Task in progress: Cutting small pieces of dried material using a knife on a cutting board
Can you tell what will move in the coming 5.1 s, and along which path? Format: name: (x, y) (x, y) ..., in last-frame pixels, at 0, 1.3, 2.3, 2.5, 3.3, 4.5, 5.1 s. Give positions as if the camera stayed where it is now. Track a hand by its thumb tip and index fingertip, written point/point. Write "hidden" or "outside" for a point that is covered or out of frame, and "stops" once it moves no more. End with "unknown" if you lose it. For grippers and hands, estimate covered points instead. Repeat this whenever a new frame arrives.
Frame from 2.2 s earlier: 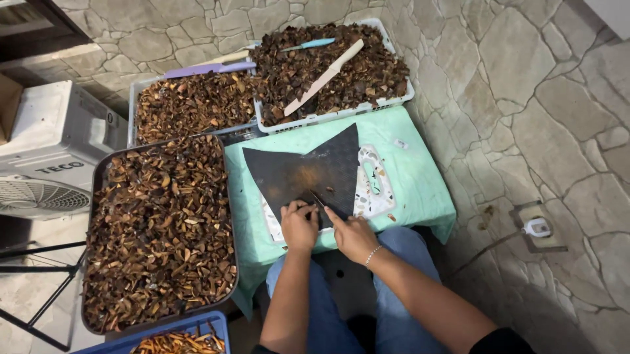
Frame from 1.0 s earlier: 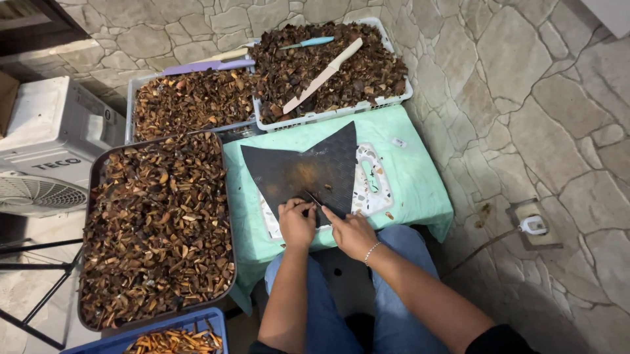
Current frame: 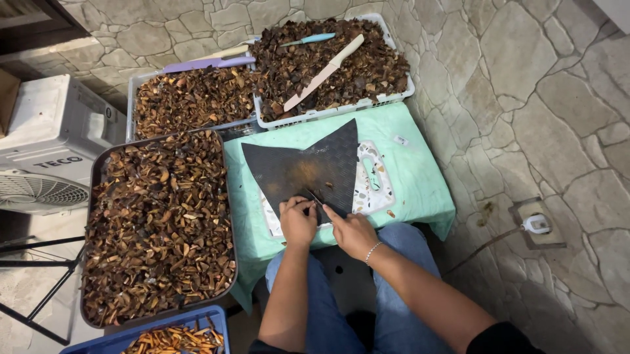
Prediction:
green-handled paring knife: (322, 204) (325, 203) (330, 201) (330, 202) (331, 204) (332, 209) (353, 196)
right hand: (336, 225)/(324, 205) (338, 224)/(326, 207) (339, 220)/(330, 204) (340, 220)/(329, 204) (340, 222)/(329, 205) (344, 227)/(331, 211) (355, 210)/(354, 191)

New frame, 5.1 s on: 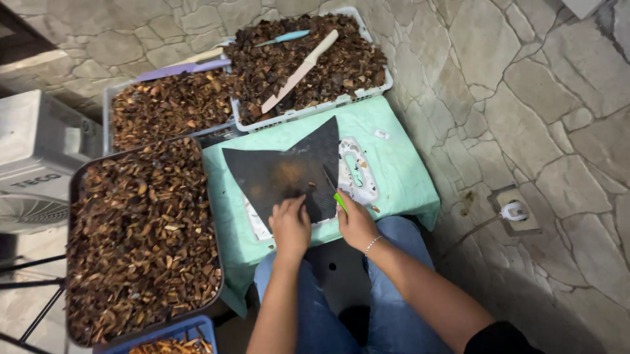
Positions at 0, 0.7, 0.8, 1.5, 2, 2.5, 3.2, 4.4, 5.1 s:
green-handled paring knife: (336, 194) (332, 191) (332, 191) (330, 193) (331, 192) (319, 207) (316, 211) (317, 212) (308, 205)
small reddish-brown dried chip: (312, 184) (312, 184) (312, 184) hidden hidden (286, 202) (295, 206) stops
left hand: (303, 209)/(305, 198) (300, 189)/(299, 188) (301, 191)/(302, 184) (301, 194)/(301, 189) (307, 185)/(309, 182) (290, 202)/(289, 205) (297, 206)/(294, 205) (301, 207)/(297, 204) (300, 208)/(300, 207)
right hand: (338, 208)/(337, 189) (336, 206)/(335, 187) (336, 206)/(334, 187) (333, 208)/(331, 188) (335, 206)/(333, 187) (326, 221)/(321, 200) (326, 225)/(314, 207) (326, 224)/(315, 207) (322, 229)/(311, 210)

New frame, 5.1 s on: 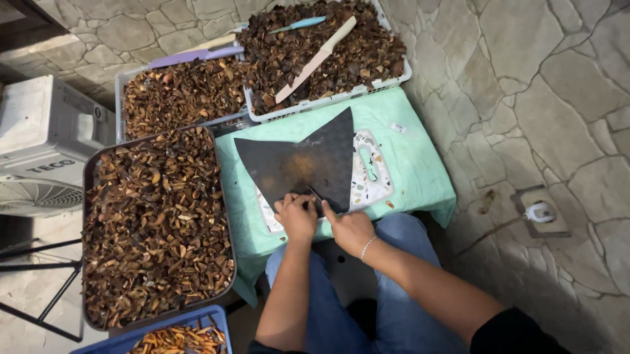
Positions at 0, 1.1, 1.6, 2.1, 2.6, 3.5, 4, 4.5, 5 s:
green-handled paring knife: (321, 199) (328, 199) (334, 193) (334, 179) stops
left hand: (313, 201)/(312, 200) (312, 201)/(307, 197) (311, 203)/(313, 191) (314, 202)/(311, 198) (314, 200)/(309, 199) (285, 229)/(282, 227) unknown
right hand: (335, 223)/(324, 204) (339, 216)/(329, 200) (340, 211)/(334, 193) (340, 199)/(339, 176) (346, 206)/(348, 180) (348, 209)/(348, 186) stops

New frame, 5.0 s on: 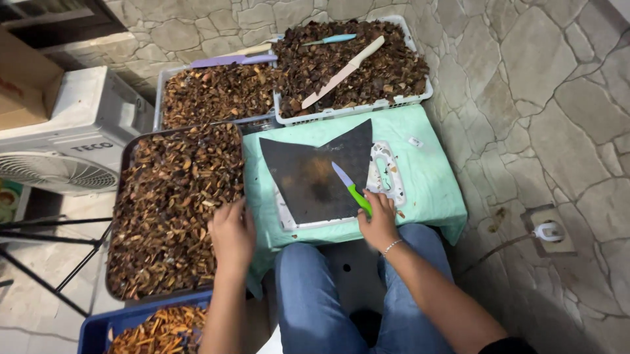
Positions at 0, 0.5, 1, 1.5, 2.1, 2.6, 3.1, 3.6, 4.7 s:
dark brown dried peel piece: hidden hidden hidden (198, 174) (131, 189) hidden hidden hidden hidden
left hand: (244, 211)/(242, 203) (240, 171)/(237, 166) (229, 167)/(225, 167) (189, 166)/(189, 169) (135, 189)/(132, 197) (168, 169)/(159, 162) (193, 159)/(184, 145) (176, 175)/(178, 165) (185, 236)/(183, 212)

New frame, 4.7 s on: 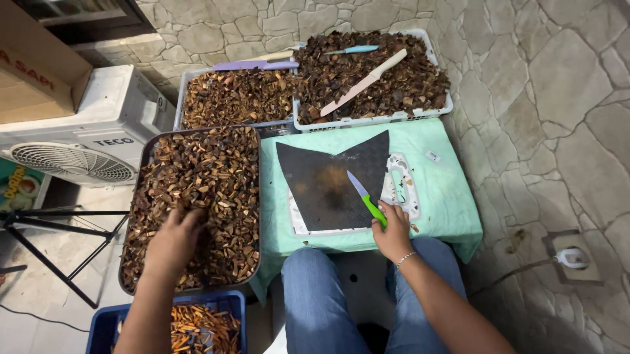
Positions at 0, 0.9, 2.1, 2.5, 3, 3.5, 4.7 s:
green-handled paring knife: (365, 197) (367, 196) (367, 196) (376, 200) (376, 202) (360, 207) (354, 206)
orange-brown dried chip: hidden hidden (185, 180) (332, 187) (342, 202) stops
left hand: (199, 236)/(199, 212) (197, 199)/(188, 193) (186, 189)/(182, 179) (324, 192)/(329, 182) (336, 204)/(339, 199) (346, 209)/(341, 199) (346, 207)/(345, 201)
right hand: (375, 222)/(379, 202) (373, 223)/(377, 203) (369, 222)/(374, 203) (381, 217)/(380, 204) (378, 221)/(377, 201) (369, 230)/(363, 207) (364, 231)/(356, 205)

